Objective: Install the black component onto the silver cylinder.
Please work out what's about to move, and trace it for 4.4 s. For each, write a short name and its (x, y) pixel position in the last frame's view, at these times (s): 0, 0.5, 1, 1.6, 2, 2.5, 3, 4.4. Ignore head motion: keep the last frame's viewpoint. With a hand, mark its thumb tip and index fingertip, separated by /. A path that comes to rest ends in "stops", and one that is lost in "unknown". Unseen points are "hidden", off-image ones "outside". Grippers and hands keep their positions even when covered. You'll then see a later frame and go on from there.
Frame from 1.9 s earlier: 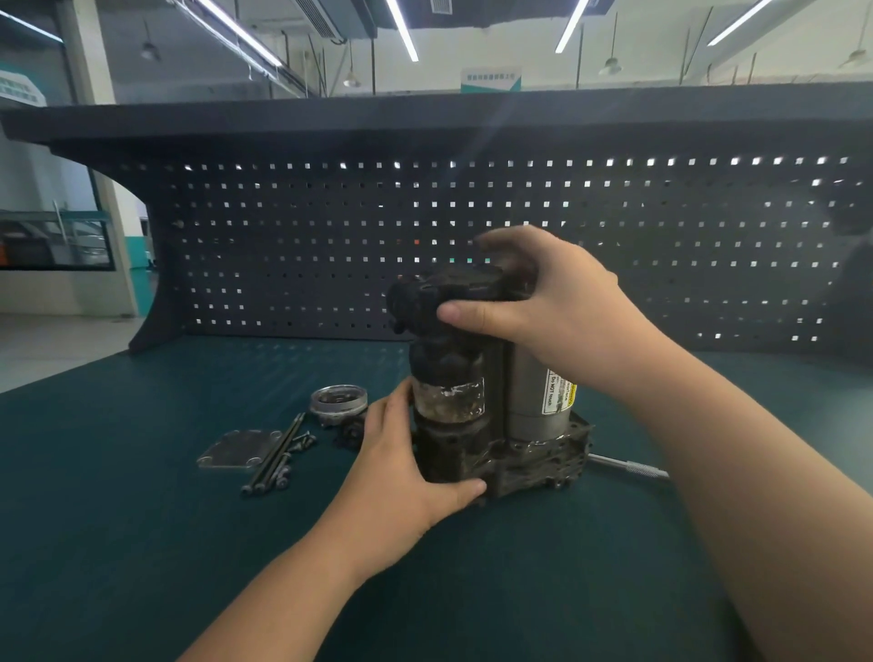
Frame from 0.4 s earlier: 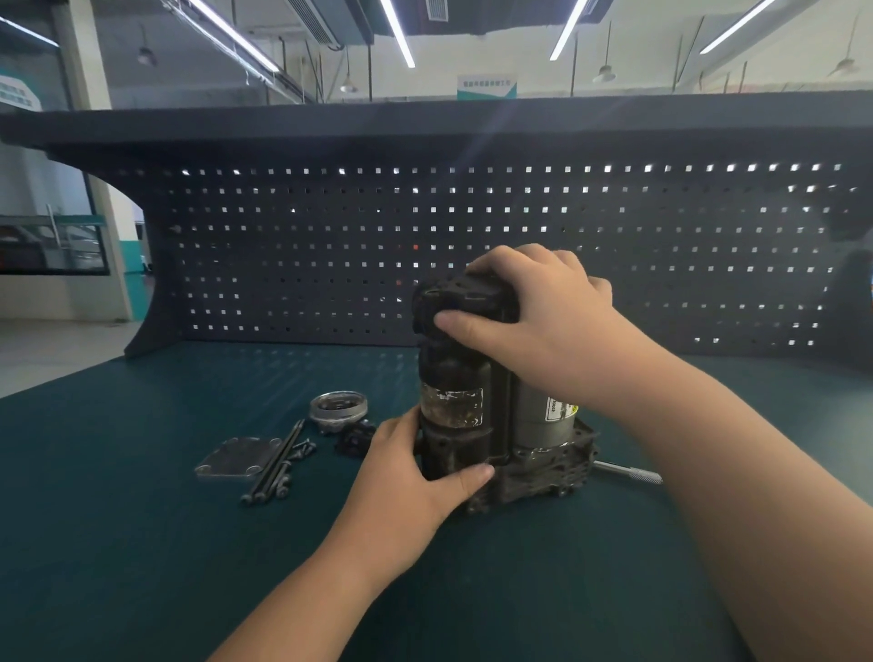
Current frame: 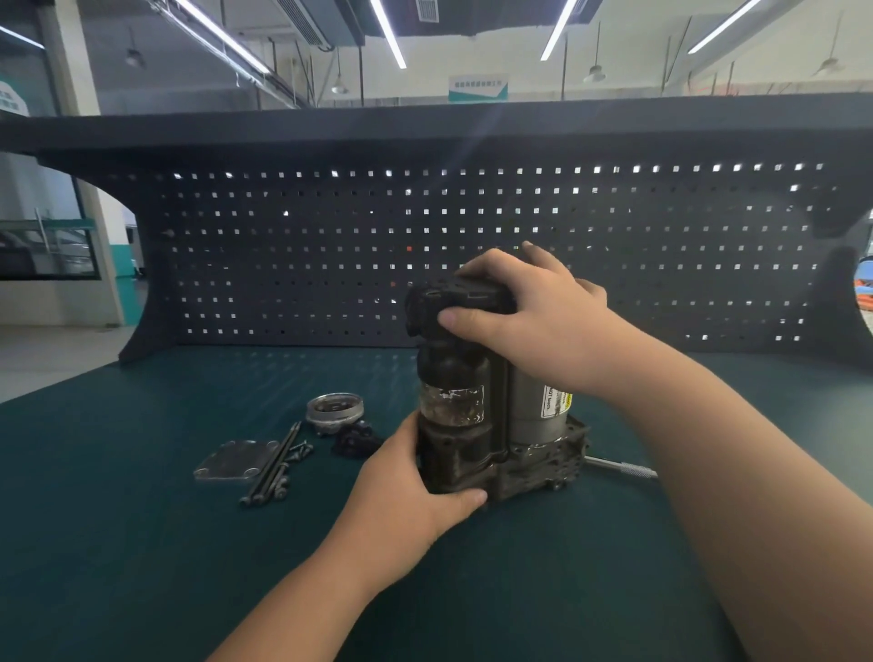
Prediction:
black and silver compressor assembly: (488, 400) (495, 402) (496, 395) (500, 394) (509, 392) (515, 400) (517, 399) (536, 394)
left hand: (484, 497)/(466, 429) (507, 490)/(476, 424) (254, 433)/(268, 433) (297, 463)/(274, 457) (324, 384)/(305, 397) (468, 415)/(480, 396) (502, 423)/(510, 406) (560, 298)/(568, 237)
right hand: (437, 307)/(445, 278) (436, 306)/(463, 283) (454, 313)/(466, 281) (453, 315)/(464, 279) (455, 313)/(463, 279) (452, 306)/(464, 274) (451, 305)/(459, 271) (546, 261)/(536, 186)

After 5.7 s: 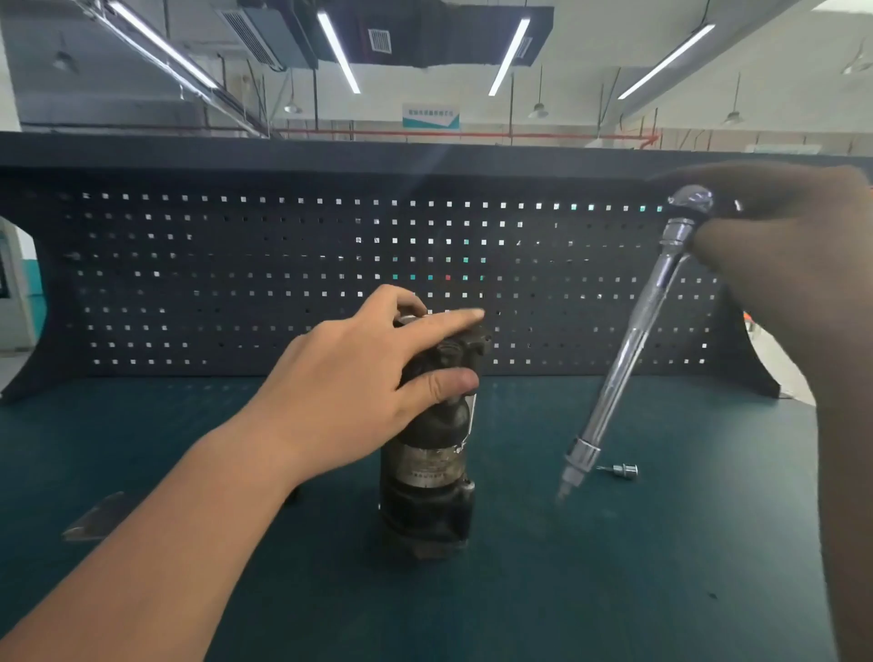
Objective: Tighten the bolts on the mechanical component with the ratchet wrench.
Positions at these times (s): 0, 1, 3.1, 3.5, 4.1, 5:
black and silver compressor assembly: (431, 437) (434, 440) (424, 441) (426, 446) (420, 444) (416, 451)
left hand: (481, 372)/(485, 293) (468, 369)/(451, 327) (473, 328)/(509, 321) (529, 388)/(507, 327) (484, 344)/(517, 363) (431, 354)/(429, 361)

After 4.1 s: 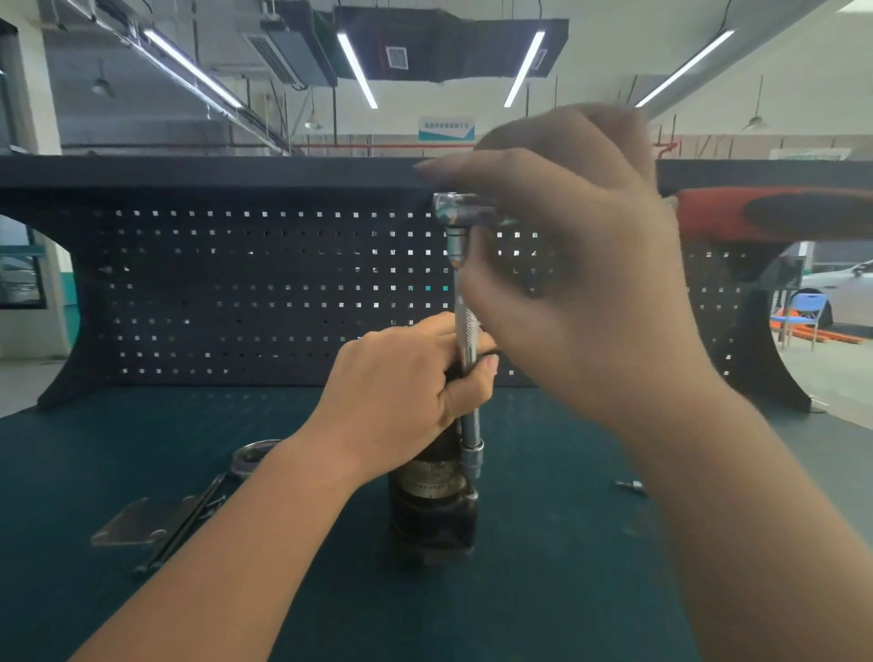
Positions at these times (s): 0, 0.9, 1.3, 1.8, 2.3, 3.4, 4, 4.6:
red-handled ratchet wrench with extension: (484, 214) (497, 304) (590, 211) (564, 211) (382, 226) (511, 229) (363, 241) (357, 243)
left hand: (497, 358)/(531, 378) (446, 367)/(443, 374) (510, 349)/(512, 345) (501, 347)/(504, 382) (439, 366)/(432, 379) (468, 349)/(438, 390) (432, 352)/(424, 384) (445, 370)/(439, 362)
right hand: (494, 219)/(440, 169) (396, 183)/(430, 236) (571, 169)/(574, 200) (497, 178)/(510, 205) (416, 237)/(412, 229) (438, 218)/(480, 156) (364, 239)/(363, 229) (361, 242)/(343, 216)

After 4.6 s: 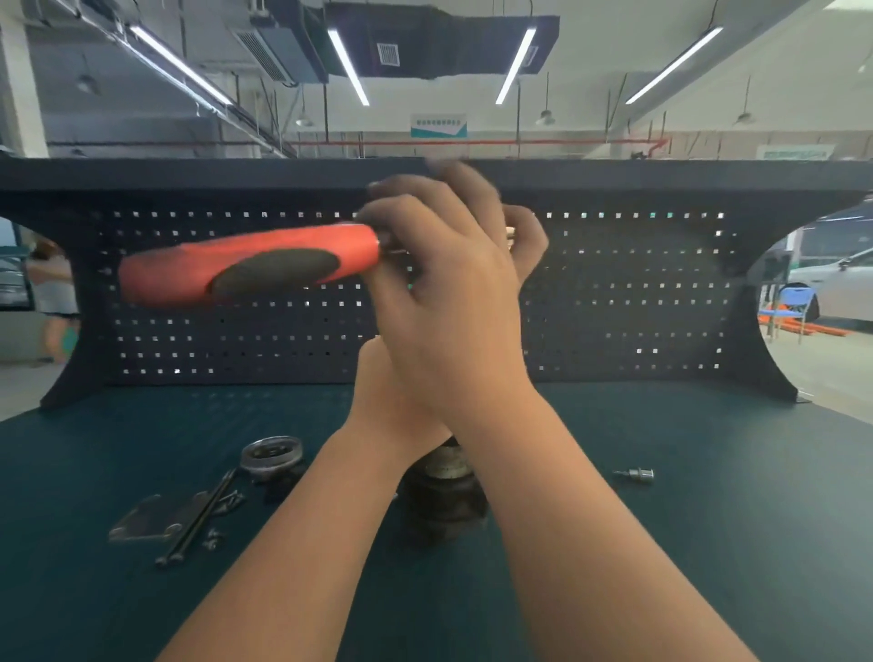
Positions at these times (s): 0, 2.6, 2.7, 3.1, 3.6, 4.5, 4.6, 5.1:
black and silver compressor assembly: (445, 464) hidden (440, 454) (431, 443) stops
red-handled ratchet wrench with extension: (375, 246) (373, 255) (403, 259) (562, 227) (566, 224) (566, 238) (573, 233) (547, 223)
right hand: (379, 245)/(362, 221) (376, 243)/(370, 227) (404, 229)/(390, 219) (571, 190)/(546, 166) (566, 179)/(522, 182) (582, 211)/(587, 212) (580, 206)/(586, 206) (481, 209)/(499, 188)

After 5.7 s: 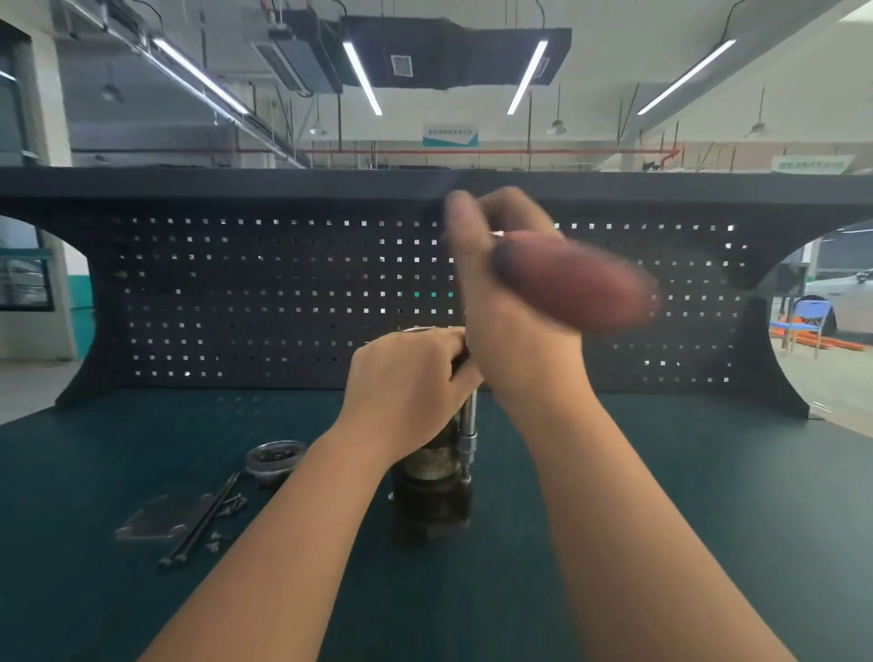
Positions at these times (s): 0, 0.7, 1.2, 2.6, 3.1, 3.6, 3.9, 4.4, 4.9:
black and silver compressor assembly: (432, 448) (434, 445) (454, 445) (426, 414) (420, 436) (436, 435) (426, 438) (418, 452) (421, 461)
red-handled ratchet wrench with extension: (525, 262) (495, 266) (583, 276) (549, 259) (585, 250) (576, 252) (577, 254) (571, 250) (575, 258)
left hand: (461, 346)/(438, 386) (441, 346)/(430, 386) (502, 340)/(464, 360) (447, 496)/(381, 424) (464, 517)/(368, 459) (449, 453)/(337, 372) (444, 305)/(466, 332) (447, 379)/(484, 351) (463, 417)/(493, 361)
right hand: (451, 196)/(455, 245) (461, 202)/(465, 263) (599, 271)/(606, 259) (543, 250)/(556, 230) (595, 243)/(611, 228) (582, 245)/(602, 226) (587, 250)/(607, 229) (584, 243)/(604, 219) (587, 247)/(601, 228)

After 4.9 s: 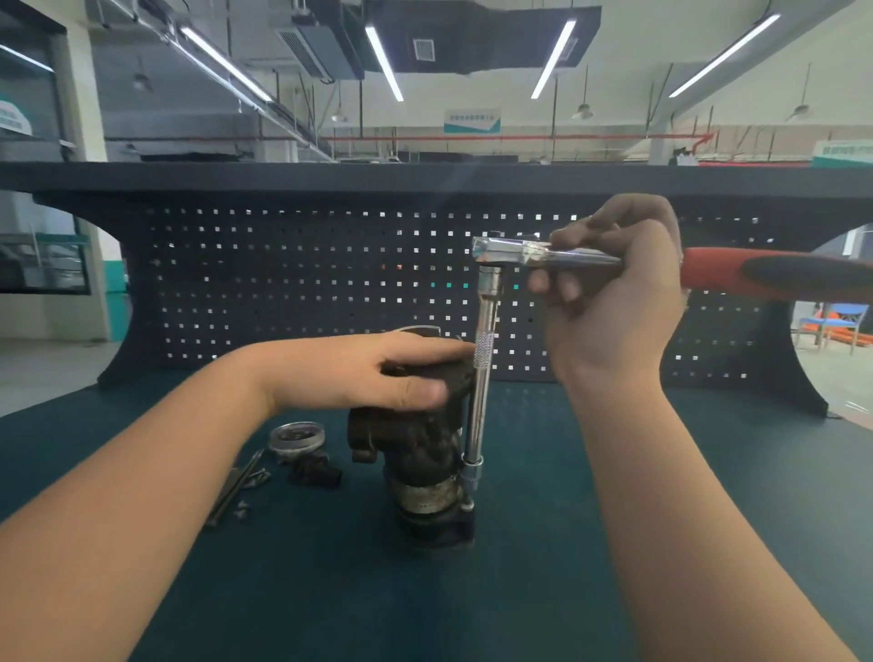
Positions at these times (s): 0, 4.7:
black and silver compressor assembly: (424, 440) (430, 467)
red-handled ratchet wrench with extension: (573, 257) (578, 279)
left hand: (462, 402)/(493, 351) (500, 363)/(493, 389)
right hand: (585, 245)/(596, 229) (595, 242)/(604, 190)

